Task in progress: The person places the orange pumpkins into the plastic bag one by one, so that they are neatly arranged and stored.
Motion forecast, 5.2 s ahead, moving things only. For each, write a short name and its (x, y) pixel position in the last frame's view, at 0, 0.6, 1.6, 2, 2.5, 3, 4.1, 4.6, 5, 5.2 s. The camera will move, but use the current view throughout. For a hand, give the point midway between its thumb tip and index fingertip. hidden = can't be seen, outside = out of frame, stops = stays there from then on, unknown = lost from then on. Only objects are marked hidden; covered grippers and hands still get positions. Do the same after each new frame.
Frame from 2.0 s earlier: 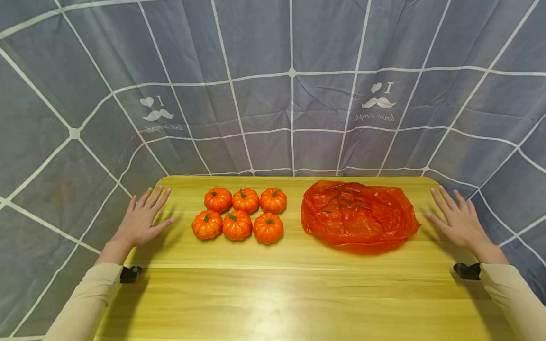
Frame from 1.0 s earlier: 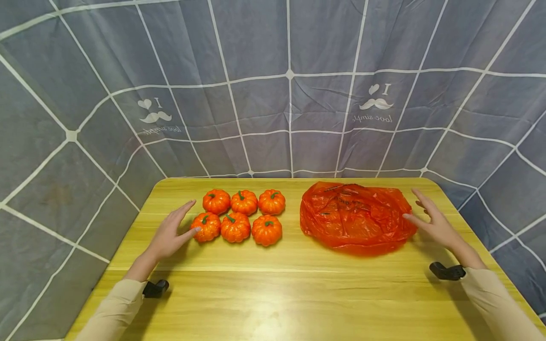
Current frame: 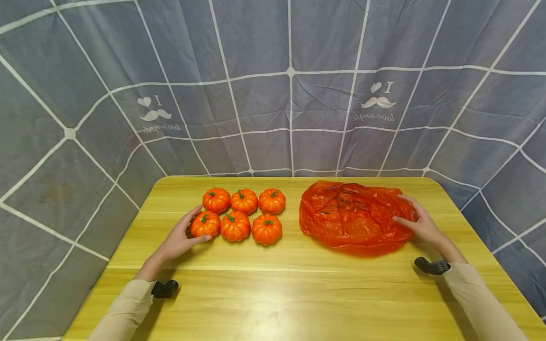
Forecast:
small orange pumpkin: (206, 224) (206, 225) (205, 225) (204, 225) (204, 225) (205, 224) (213, 213) (231, 210) (254, 208) (263, 208)
left hand: (203, 221) (204, 223) (205, 223) (202, 223) (201, 223) (199, 222) (209, 212) (227, 209) (252, 208) (261, 207)

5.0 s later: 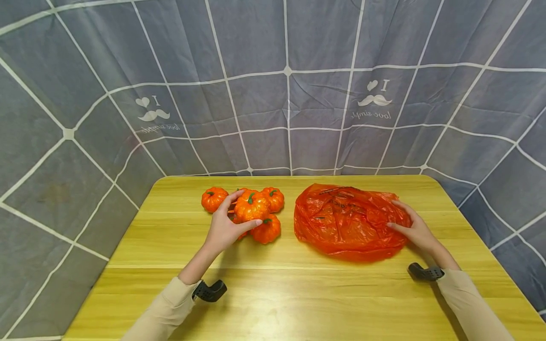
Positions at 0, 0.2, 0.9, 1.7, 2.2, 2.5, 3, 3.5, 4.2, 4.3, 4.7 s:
small orange pumpkin: (251, 207) (261, 206) (301, 206) (337, 201) (357, 203) (365, 203) (365, 202) (369, 203) stops
left hand: (249, 206) (258, 205) (299, 206) (337, 200) (358, 202) (364, 201) (365, 201) (368, 201) (370, 204) stops

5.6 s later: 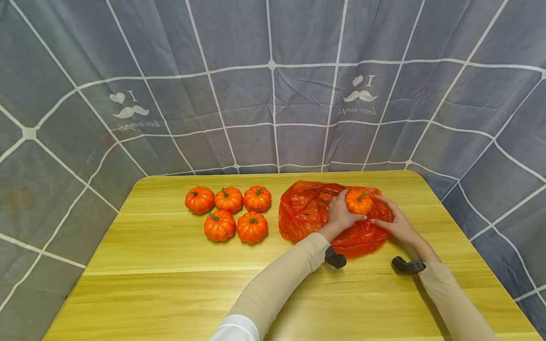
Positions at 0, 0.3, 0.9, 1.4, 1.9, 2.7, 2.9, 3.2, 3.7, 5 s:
left hand: (355, 202) (355, 202) (353, 198) (348, 193) (324, 188) (282, 183) (271, 183) (254, 181) (228, 187) (183, 195)

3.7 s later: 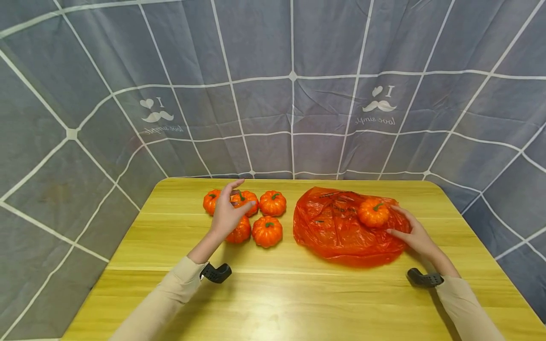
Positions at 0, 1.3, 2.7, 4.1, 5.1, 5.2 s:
left hand: (246, 191) (202, 197) (210, 202) (202, 203) (208, 198) (210, 196)

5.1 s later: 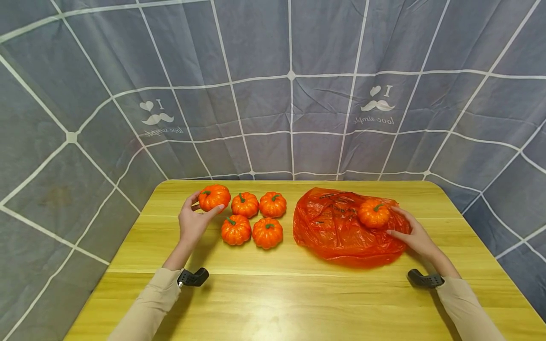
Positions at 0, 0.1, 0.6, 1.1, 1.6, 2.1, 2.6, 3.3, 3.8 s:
small orange pumpkin: (214, 198) (217, 197) (231, 195) (251, 198) (271, 202) (293, 205) (315, 217) (341, 213) (351, 211)
left hand: (207, 199) (210, 198) (225, 195) (244, 198) (265, 203) (288, 206) (311, 216) (337, 211) (349, 208)

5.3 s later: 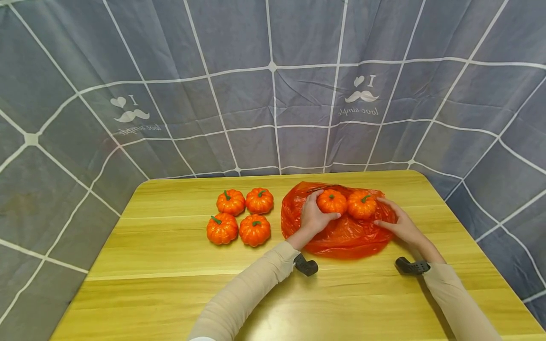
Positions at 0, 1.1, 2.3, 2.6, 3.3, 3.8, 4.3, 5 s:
left hand: (329, 202) (331, 202) (327, 201) (327, 200) (326, 195) (304, 191) (273, 190) (234, 201)

